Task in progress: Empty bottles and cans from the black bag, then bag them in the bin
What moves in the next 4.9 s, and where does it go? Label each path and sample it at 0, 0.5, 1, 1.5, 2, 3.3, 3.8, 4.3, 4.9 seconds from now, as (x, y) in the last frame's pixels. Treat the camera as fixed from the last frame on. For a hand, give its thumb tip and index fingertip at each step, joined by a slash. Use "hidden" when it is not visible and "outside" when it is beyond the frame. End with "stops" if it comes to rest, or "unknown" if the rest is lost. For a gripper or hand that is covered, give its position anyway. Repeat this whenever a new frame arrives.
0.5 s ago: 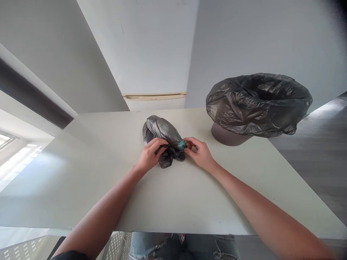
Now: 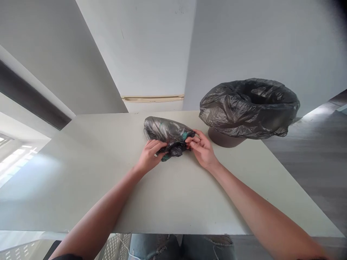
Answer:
small black plastic bag: (167, 136) (158, 140) (164, 139) (163, 141) (166, 142) (165, 143) (165, 143) (164, 143) (169, 143)
clear plastic bottle with teal cap: hidden hidden hidden hidden (169, 130) hidden (63, 153) (55, 154) (53, 158)
left hand: (167, 150)/(167, 147) (157, 146)/(161, 145) (131, 137)/(133, 131) (137, 137)/(141, 136) (150, 150)/(154, 148) unknown
right hand: (191, 141)/(191, 133) (176, 152)/(176, 148) (204, 133)/(200, 136) (190, 147)/(182, 143) (199, 136)/(196, 131) (193, 138)/(192, 138) unknown

